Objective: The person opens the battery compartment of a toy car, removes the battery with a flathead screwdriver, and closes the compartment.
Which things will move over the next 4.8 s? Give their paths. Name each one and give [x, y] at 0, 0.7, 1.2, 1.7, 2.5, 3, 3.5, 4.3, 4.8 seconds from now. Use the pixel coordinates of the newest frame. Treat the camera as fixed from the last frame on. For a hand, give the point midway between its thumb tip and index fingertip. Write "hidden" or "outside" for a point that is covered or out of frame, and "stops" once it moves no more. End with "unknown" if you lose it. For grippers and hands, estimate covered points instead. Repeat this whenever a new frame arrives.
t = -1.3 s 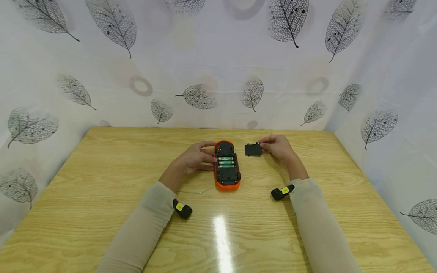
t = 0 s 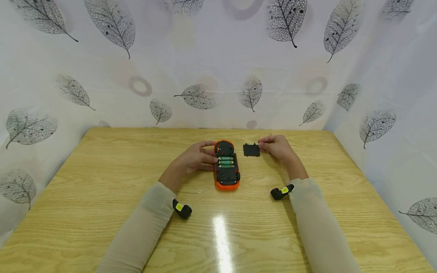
yellow-handled flathead screwdriver: hidden [279, 153] [279, 153] [281, 152] [279, 147] [279, 148] [279, 147] [267, 149] [258, 150]
right hand: [259, 143] [266, 136] [272, 138] [276, 144] [281, 149] [281, 150] [281, 147] [266, 150] [256, 152]

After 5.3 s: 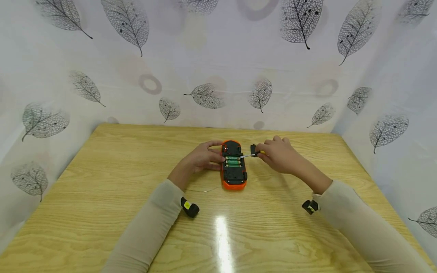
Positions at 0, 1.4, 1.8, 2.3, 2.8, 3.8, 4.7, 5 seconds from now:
yellow-handled flathead screwdriver: [257, 154] [247, 153] [249, 153] [252, 152] [255, 154] [255, 155] [249, 159] [251, 158]

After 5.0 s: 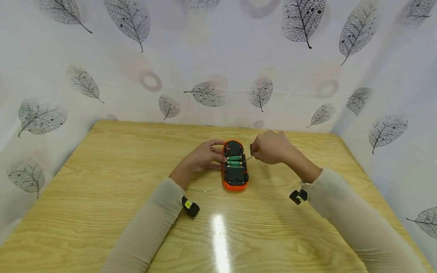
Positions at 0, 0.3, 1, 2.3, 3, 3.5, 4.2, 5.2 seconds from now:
yellow-handled flathead screwdriver: [251, 157] [255, 157] [260, 157] [261, 159] [259, 160] [256, 160] [251, 161] [259, 160]

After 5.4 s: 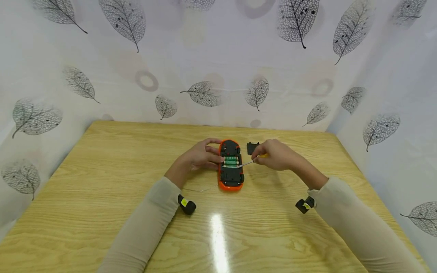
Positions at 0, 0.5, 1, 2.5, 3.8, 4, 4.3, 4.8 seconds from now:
yellow-handled flathead screwdriver: [256, 160] [256, 162] [258, 161] [286, 145] [286, 148] [285, 148] [288, 149] [292, 149]
right hand: [253, 161] [254, 163] [256, 161] [286, 146] [283, 145] [283, 145] [286, 146] [290, 146]

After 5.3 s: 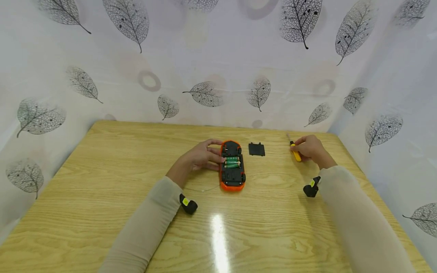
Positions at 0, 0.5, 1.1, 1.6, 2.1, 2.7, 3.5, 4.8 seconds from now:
right hand: [293, 147] [294, 147] [292, 143] [280, 142] [262, 147] [240, 160] [236, 166] [238, 162]

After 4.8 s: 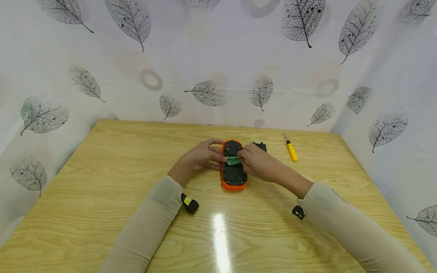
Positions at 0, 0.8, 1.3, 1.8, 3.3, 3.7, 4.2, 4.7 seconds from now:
green AA battery: [235, 162] [253, 153] [259, 153] [264, 154] [260, 157] stops
right hand: [240, 162] [257, 155] [265, 153] [269, 154] [265, 157] [264, 156] [262, 156] [252, 157]

